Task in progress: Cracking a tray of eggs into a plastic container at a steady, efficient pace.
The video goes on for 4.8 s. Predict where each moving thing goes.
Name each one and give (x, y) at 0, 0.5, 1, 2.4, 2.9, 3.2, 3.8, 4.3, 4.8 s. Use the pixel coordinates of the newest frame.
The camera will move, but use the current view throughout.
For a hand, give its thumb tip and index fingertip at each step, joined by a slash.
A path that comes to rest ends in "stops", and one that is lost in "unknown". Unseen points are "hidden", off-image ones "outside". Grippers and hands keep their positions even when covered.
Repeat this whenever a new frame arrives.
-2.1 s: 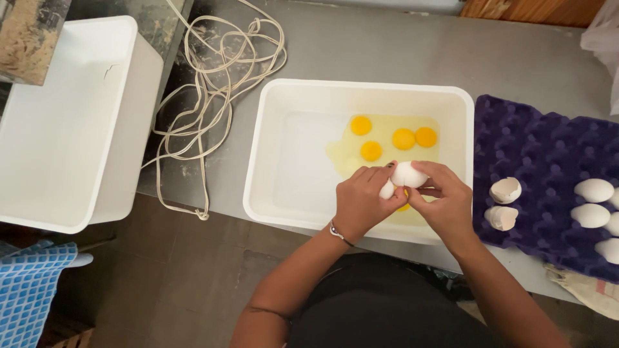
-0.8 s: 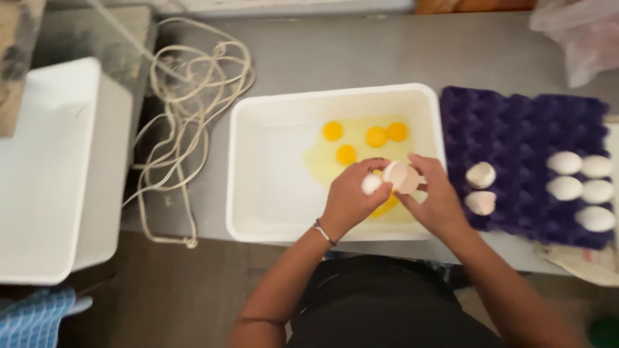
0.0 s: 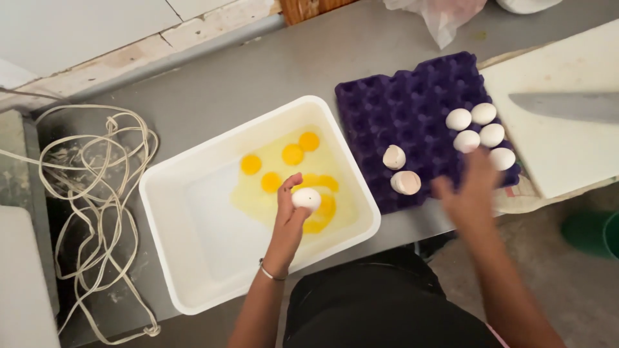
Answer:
white egg: (307, 199) (283, 197) (280, 203) (283, 215) (282, 217) (280, 220) (275, 225) hidden hidden
white egg: (501, 159) (508, 147) (318, 192) (292, 194) (293, 195) (292, 196) (289, 201) (288, 195) (299, 185)
left hand: (308, 209)/(300, 178) (293, 206)/(278, 188) (296, 218)/(272, 196) (288, 206)/(280, 192) (287, 209)/(282, 194) (285, 211)/(280, 196) (278, 215)/(275, 199) (270, 206)/(276, 203) (277, 207)/(283, 203)
right hand: (437, 179)/(468, 147) (514, 157)/(524, 142) (310, 205)/(331, 184) (302, 202)/(294, 178) (306, 201)/(294, 180) (304, 202)/(294, 181) (307, 203)/(294, 187) (319, 185)/(292, 197) (326, 190)/(307, 174)

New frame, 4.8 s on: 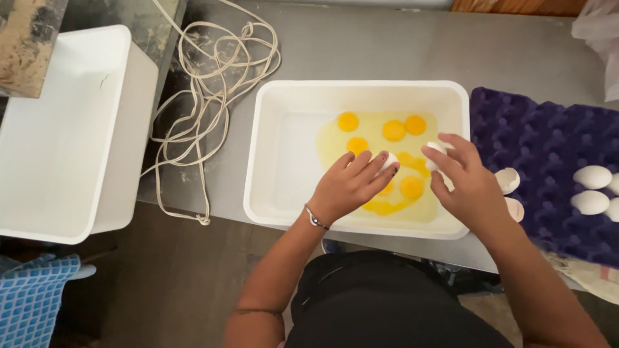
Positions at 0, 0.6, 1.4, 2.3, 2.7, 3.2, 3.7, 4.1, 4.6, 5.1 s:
white egg: hidden (383, 189) (381, 164) (382, 167) (372, 165) (374, 180) (379, 183) (373, 179) (365, 174) (359, 170)
white egg: (416, 157) (412, 171) (516, 210) stops
white egg: (590, 202) (590, 202) (590, 202) (413, 168) (414, 159) (398, 167) (397, 166) (402, 161) (412, 154) (408, 167)
left hand: (380, 167)/(393, 165) (401, 183)/(403, 169) (382, 170)/(388, 145) (391, 187)/(376, 155) (377, 177)/(370, 145) (397, 177)/(384, 156) (388, 178)/(383, 157) (376, 164)/(387, 155) (378, 160)/(388, 157) (388, 174)/(378, 154)
right hand: (432, 175)/(426, 151) (404, 192)/(417, 161) (566, 209)/(606, 193) (401, 179)/(423, 164) (421, 168)/(434, 135) (403, 179)/(409, 151) (398, 180)/(404, 155) (427, 174)/(410, 160) (452, 167)/(433, 157) (423, 187)/(440, 160)

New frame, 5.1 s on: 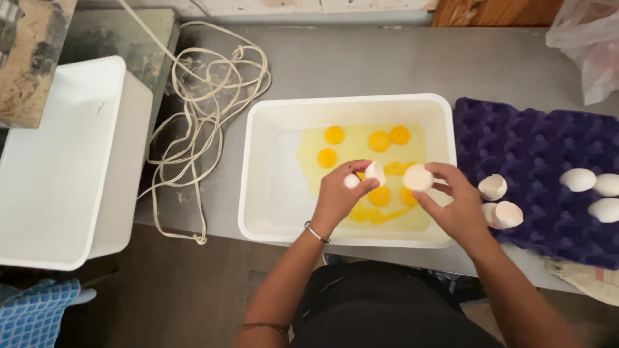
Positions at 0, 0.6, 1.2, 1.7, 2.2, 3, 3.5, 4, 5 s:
white egg: (351, 181) (401, 199) (366, 179) (374, 180) (379, 183) (375, 193) hidden hidden (384, 199)
white egg: (399, 176) (495, 207) (512, 212) (512, 212) (512, 212) (512, 212) (512, 212) (512, 212) hidden
white egg: (605, 210) (605, 210) (602, 210) (523, 182) (410, 182) (393, 181) (401, 169) (401, 161) (483, 198)
left hand: (380, 183)/(369, 164) (429, 210)/(426, 186) (365, 184)/(369, 159) (382, 192)/(371, 168) (386, 196)/(373, 168) (387, 191)/(380, 178) (377, 173)/(387, 167) (375, 173)/(383, 170) (406, 195)/(402, 180)
right hand: (415, 195)/(429, 167) (476, 217)/(500, 194) (593, 208)/outside (514, 193)/(556, 179) (400, 197)/(426, 177) (397, 195)/(399, 172) (422, 178)/(402, 174) (434, 168)/(415, 172) (469, 208)/(491, 183)

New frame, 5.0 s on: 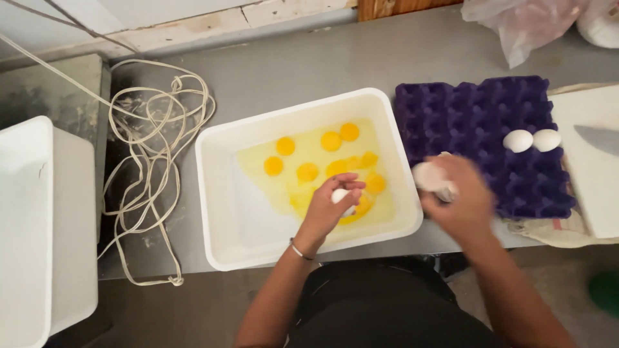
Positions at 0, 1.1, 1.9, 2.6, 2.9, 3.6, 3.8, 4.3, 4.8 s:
white egg: (342, 199) (283, 208) (284, 206) (283, 206) (284, 205) (297, 204) (302, 201) (312, 189) (313, 182)
white egg: (431, 177) (468, 184) stops
white egg: (546, 139) (546, 139) (546, 139) (546, 139) (546, 139) (546, 139) (546, 139) (524, 133) (497, 125)
left hand: (360, 191)/(356, 176) (290, 194)/(287, 185) (290, 192)/(289, 183) (291, 192)/(289, 182) (291, 192)/(289, 183) (303, 190)/(304, 180) (310, 187)/(310, 178) (317, 198)/(313, 175) (321, 192)/(305, 171)
right hand: (422, 189)/(434, 162) (364, 190)/(365, 185) (362, 188)/(365, 181) (368, 185)/(369, 181) (361, 183)/(363, 181) (507, 154)/(489, 152) (507, 165)/(483, 157) (527, 154)/(515, 127) (489, 139)/(510, 110)

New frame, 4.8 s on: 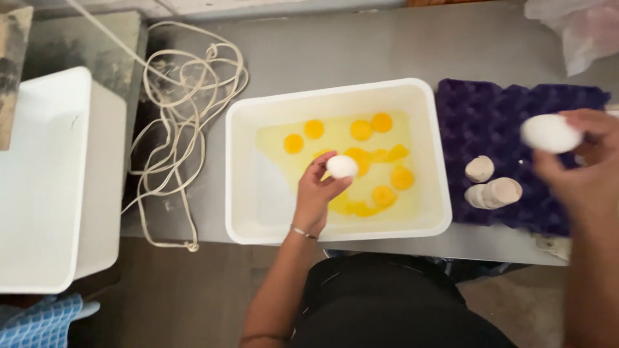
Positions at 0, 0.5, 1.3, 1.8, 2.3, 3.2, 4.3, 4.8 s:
white egg: (341, 167) (356, 168) (370, 169) (370, 171) (373, 156) (378, 168) (484, 171) (492, 171)
white egg: (551, 133) (378, 168) (398, 177) (395, 179) (405, 180) (425, 184) (598, 190) (603, 175)
white egg: (574, 157) (574, 157) (574, 157) (574, 157) (574, 157) (574, 157) (597, 159) (589, 143)
left hand: (350, 179)/(334, 155) (371, 184)/(350, 153) (374, 183)/(365, 160) (370, 183)/(365, 161) (360, 165)/(372, 164) (359, 179)/(360, 156) (472, 178)/(489, 161) (408, 158)/(403, 160)
right hand: (539, 147)/(570, 119) (372, 180)/(391, 163) (379, 180)/(380, 157) (374, 183)/(376, 161) (401, 163)/(387, 160) (405, 180)/(404, 161) (585, 165)/(607, 162) (590, 149)/(603, 138)

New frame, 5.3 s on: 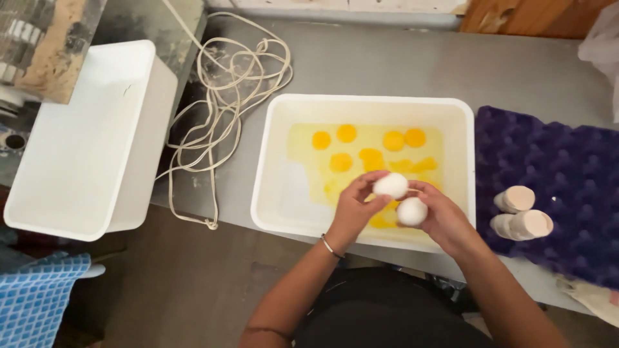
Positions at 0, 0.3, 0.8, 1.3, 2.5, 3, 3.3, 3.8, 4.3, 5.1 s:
white egg: (412, 211) (425, 188) (419, 171) (404, 176) (412, 170) (418, 160) (418, 166) (433, 188) (532, 189) (531, 194)
white egg: (391, 186) (377, 179) (383, 178) (378, 187) (381, 185) (378, 184) (376, 184) (401, 193) (396, 188) (435, 209)
left hand: (391, 198)/(383, 174) (381, 192)/(370, 168) (383, 184)/(377, 162) (402, 188)/(394, 166) (392, 179)/(397, 163) (386, 169)/(398, 162) (388, 176)/(393, 162) (425, 194)/(417, 179) (416, 188)/(407, 168) (431, 217)/(442, 195)
right hand: (420, 195)/(405, 184) (413, 202)/(447, 187) (421, 182)/(441, 162) (405, 190)/(416, 161) (432, 179)/(414, 167) (452, 168)/(423, 169) (445, 173)/(433, 165) (411, 201)/(422, 175) (526, 204)/(520, 185) (441, 243)/(442, 206)

